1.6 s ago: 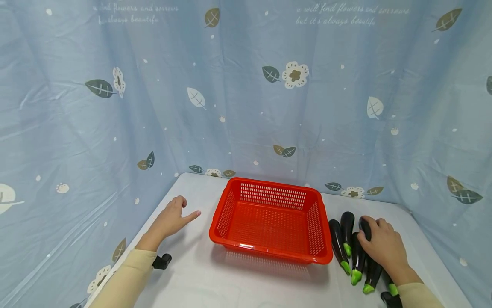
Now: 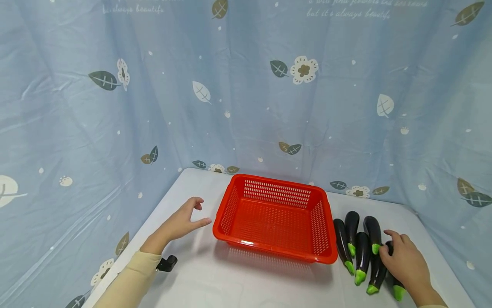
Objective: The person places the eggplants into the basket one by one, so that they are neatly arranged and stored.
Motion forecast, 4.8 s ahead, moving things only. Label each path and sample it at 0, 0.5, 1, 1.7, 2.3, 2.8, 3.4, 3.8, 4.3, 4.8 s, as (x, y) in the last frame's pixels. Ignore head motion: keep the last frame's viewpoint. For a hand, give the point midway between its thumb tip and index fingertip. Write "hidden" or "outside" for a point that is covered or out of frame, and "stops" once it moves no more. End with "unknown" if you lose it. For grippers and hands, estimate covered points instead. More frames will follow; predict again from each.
left hand: (203, 213) (209, 215) (214, 220) (216, 223) (219, 224) stops
right hand: (390, 243) (393, 247) (396, 253) (395, 256) (394, 256) (396, 256) (398, 254) (400, 254) (401, 251) (401, 247)

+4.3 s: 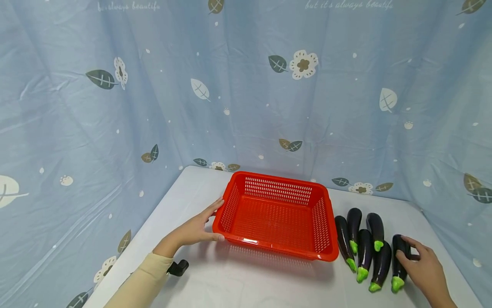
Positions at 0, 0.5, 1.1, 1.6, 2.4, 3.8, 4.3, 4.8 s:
dark purple eggplant with green stem: (401, 262) (399, 259) (398, 256) (395, 252) (391, 246) (381, 240) (372, 236) (366, 234)
right hand: (405, 249) (405, 245) (402, 242) (400, 237) (397, 231) (387, 225) (377, 222) (370, 220)

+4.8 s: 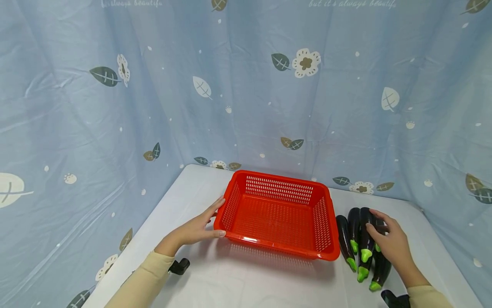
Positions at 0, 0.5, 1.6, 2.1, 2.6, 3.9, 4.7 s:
dark purple eggplant with green stem: (367, 234) (362, 230) (354, 219) (349, 217) (346, 213) (334, 206) (326, 201)
right hand: (371, 219) (366, 216) (355, 204) (351, 201) (348, 198) (335, 190) (326, 186)

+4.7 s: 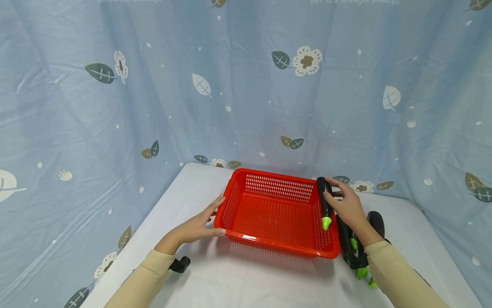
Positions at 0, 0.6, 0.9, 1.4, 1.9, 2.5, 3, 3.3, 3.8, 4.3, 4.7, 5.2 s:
dark purple eggplant with green stem: (325, 202) (320, 197) (318, 196) (314, 194) (307, 192) (299, 193) (294, 194) (292, 194) (286, 195) (280, 195) (277, 194) (271, 198)
right hand: (325, 187) (321, 181) (318, 179) (314, 178) (305, 178) (297, 178) (292, 179) (289, 180) (283, 180) (276, 180) (273, 180) (267, 185)

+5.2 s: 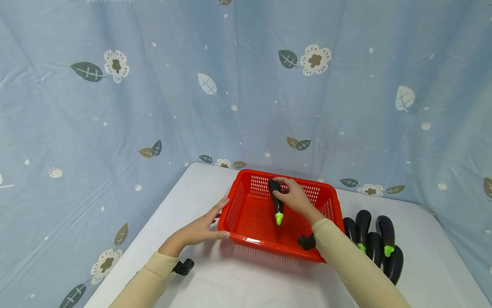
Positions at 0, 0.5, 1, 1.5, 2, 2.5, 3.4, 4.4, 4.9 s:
dark purple eggplant with green stem: (277, 200) (273, 202) (268, 203) (263, 203) (259, 204) (255, 206) (249, 211) stops
right hand: (272, 187) (267, 189) (262, 191) (258, 191) (253, 192) (249, 195) (246, 199) (249, 199) (250, 197)

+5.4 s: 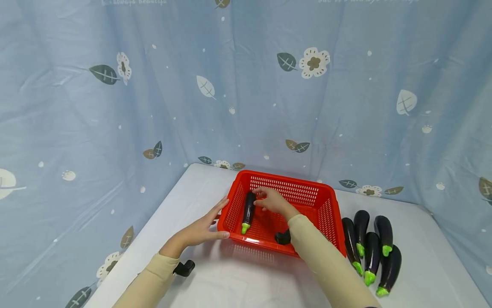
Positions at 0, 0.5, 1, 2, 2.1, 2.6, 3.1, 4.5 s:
right hand: (251, 200) (253, 200) (254, 203) (261, 202) (261, 202) (266, 201) (271, 201) (286, 201)

